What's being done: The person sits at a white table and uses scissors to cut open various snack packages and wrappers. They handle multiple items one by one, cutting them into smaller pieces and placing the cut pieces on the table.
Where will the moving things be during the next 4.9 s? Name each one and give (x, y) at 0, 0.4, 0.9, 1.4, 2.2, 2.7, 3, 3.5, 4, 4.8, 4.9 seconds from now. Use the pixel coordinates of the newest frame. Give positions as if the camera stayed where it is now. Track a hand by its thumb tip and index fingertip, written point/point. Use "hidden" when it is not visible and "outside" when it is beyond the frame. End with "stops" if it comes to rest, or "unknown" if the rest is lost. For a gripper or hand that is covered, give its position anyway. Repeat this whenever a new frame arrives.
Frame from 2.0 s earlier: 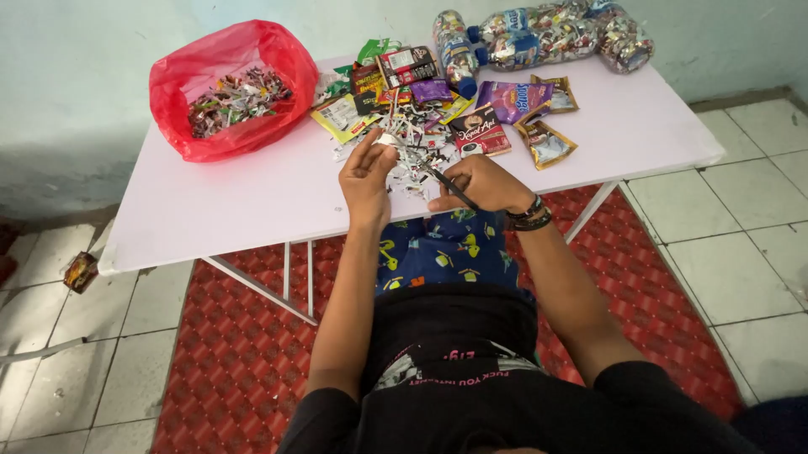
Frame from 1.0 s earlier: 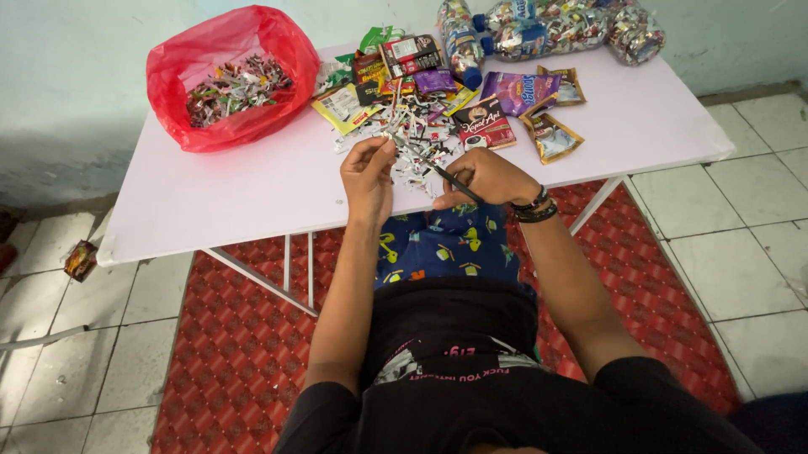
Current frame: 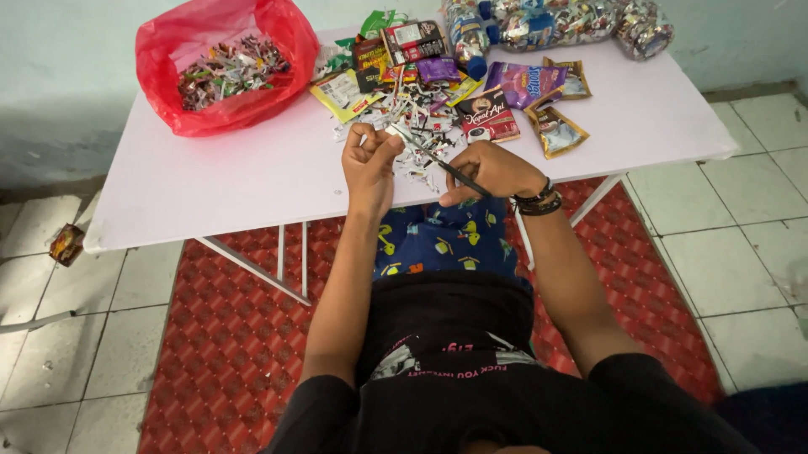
small silver wrapper piece: (395, 131) (399, 130) (403, 130) (395, 131) (398, 132) (402, 134) (404, 132) (405, 135) (408, 139) (410, 142) (416, 145)
left hand: (399, 136)/(372, 139) (395, 133)/(380, 135) (409, 136)/(405, 135) (408, 139)/(405, 145) (411, 142)/(407, 149) (415, 144)/(410, 147) (412, 139)/(407, 138) (413, 143)/(410, 145) (416, 146)/(414, 147) (412, 143)/(406, 140) (410, 142)/(405, 140)

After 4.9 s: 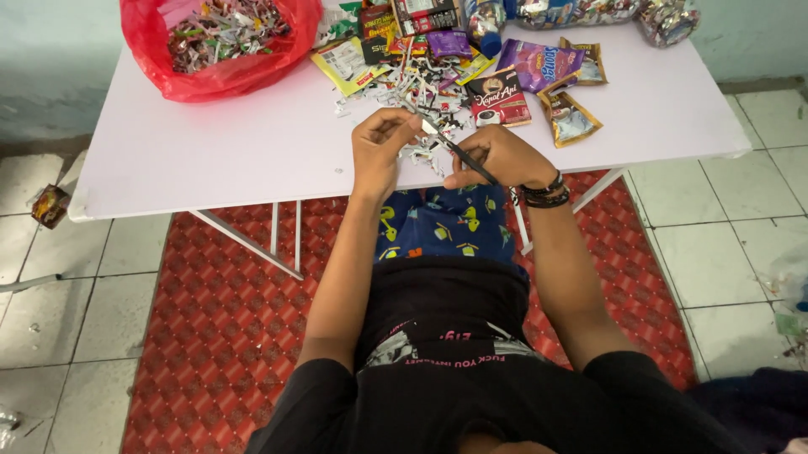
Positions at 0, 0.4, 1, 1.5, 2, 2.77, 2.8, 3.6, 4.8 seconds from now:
small silver wrapper piece: (425, 124) (422, 118) (416, 109) (415, 108) (417, 110) (416, 110) (416, 110) (417, 113) (424, 118)
left hand: (420, 120)/(415, 118) (418, 120)/(408, 116) (410, 110)/(403, 102) (413, 111)/(401, 108) (413, 112)/(401, 108) (418, 117)/(408, 114) stops

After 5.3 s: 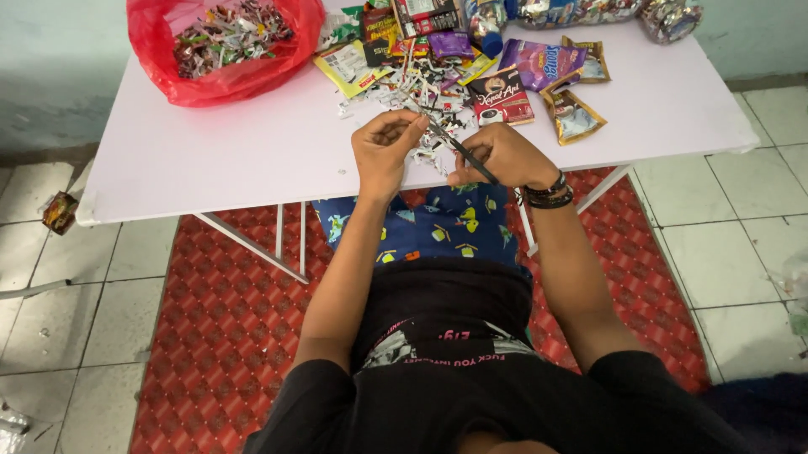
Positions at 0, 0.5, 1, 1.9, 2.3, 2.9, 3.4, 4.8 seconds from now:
left hand: (430, 121)/(419, 117) (435, 124)/(425, 118) (437, 126)/(426, 119) (416, 113)/(410, 108) (411, 111)/(408, 104) (416, 112)/(411, 106) (410, 110)/(407, 107) (418, 113)/(415, 111)

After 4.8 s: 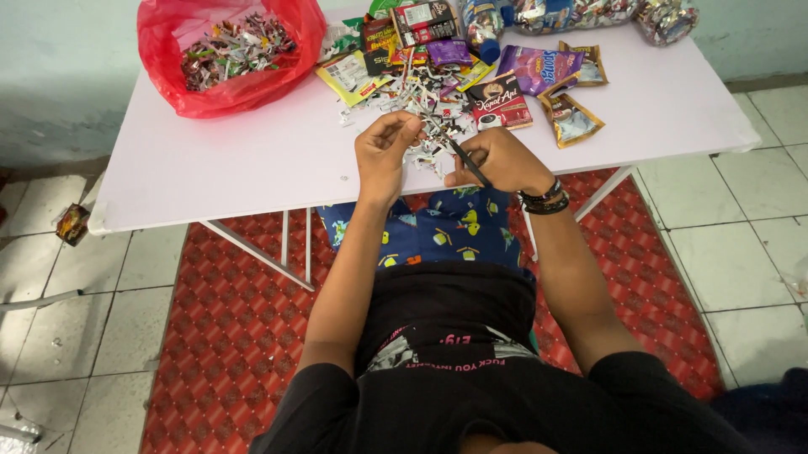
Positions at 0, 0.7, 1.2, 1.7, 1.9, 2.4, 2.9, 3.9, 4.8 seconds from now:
small silver wrapper piece: (422, 120) (424, 121) (423, 120) (423, 117) (418, 112) (412, 107) (412, 107) (410, 110) (405, 107)
left hand: (418, 121)/(415, 119) (420, 122)/(417, 120) (418, 121)/(418, 122) (417, 120)/(413, 117) (416, 119)/(406, 112) stops

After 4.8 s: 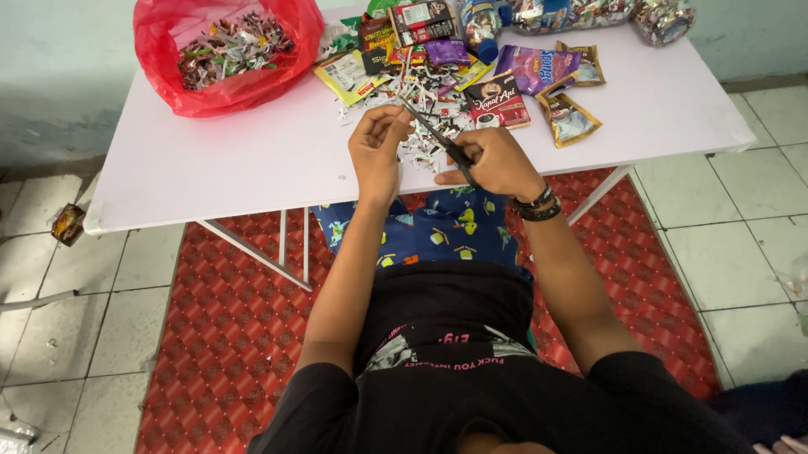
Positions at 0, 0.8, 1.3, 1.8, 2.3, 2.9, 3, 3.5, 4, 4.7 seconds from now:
black-handled scissors: (447, 145) (529, 112) (541, 106) (489, 70) (496, 45) (524, 60) (529, 62) (527, 77) (486, 122) (502, 158)
red and black Kapal Api coffee sachet: (496, 102) (496, 102) (497, 99) (490, 118) (467, 108) (433, 94) (433, 92) (425, 77) (405, 106) (431, 121)
left hand: (408, 114)/(400, 109) (448, 138)/(443, 127) (441, 133)/(444, 125) (442, 135)/(445, 125) (441, 131)/(443, 120) (422, 118)/(400, 87) (417, 116)/(395, 87) (407, 113)/(358, 76) (412, 117)/(375, 76) (439, 130)/(401, 70)
right hand: (437, 179)/(449, 164) (482, 116)/(494, 118) (494, 111)/(514, 92) (465, 114)/(494, 66) (496, 81)/(497, 34) (456, 99)/(496, 64) (453, 102)/(498, 68) (454, 85)/(507, 67) (429, 146)/(465, 117) (502, 186)/(508, 210)

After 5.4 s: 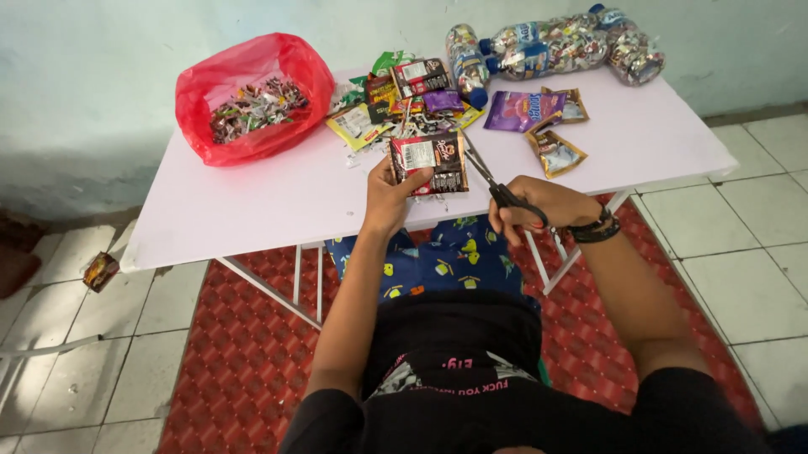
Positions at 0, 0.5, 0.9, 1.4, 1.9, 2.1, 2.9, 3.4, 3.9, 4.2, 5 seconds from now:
black-handled scissors: (496, 189) (497, 187) (473, 190) (481, 192) (452, 200) (449, 199) (457, 188) (465, 198) (473, 192) (476, 188) (471, 194)
red and black Kapal Api coffee sachet: (429, 164) (429, 158) (414, 153) (413, 154) (391, 143) (396, 147) (418, 159) (422, 167) (423, 165) stops
left hand: (436, 170)/(421, 153) (428, 164)/(411, 144) (406, 155)/(394, 136) (401, 155)/(385, 139) (418, 162)/(395, 139) (422, 165)/(404, 143) (442, 185)/(425, 154) (450, 192)/(434, 155) (455, 192)/(432, 151) (450, 196)/(432, 155) (446, 196)/(424, 149)
right hand: (487, 217)/(497, 234) (497, 212)/(504, 235) (463, 214)/(474, 236) (471, 214)/(488, 236) (439, 220)/(447, 247) (447, 214)/(443, 249) (444, 202)/(451, 228) (448, 227)/(466, 245) (459, 220)/(482, 233) (462, 212)/(476, 233) (455, 213)/(469, 237)

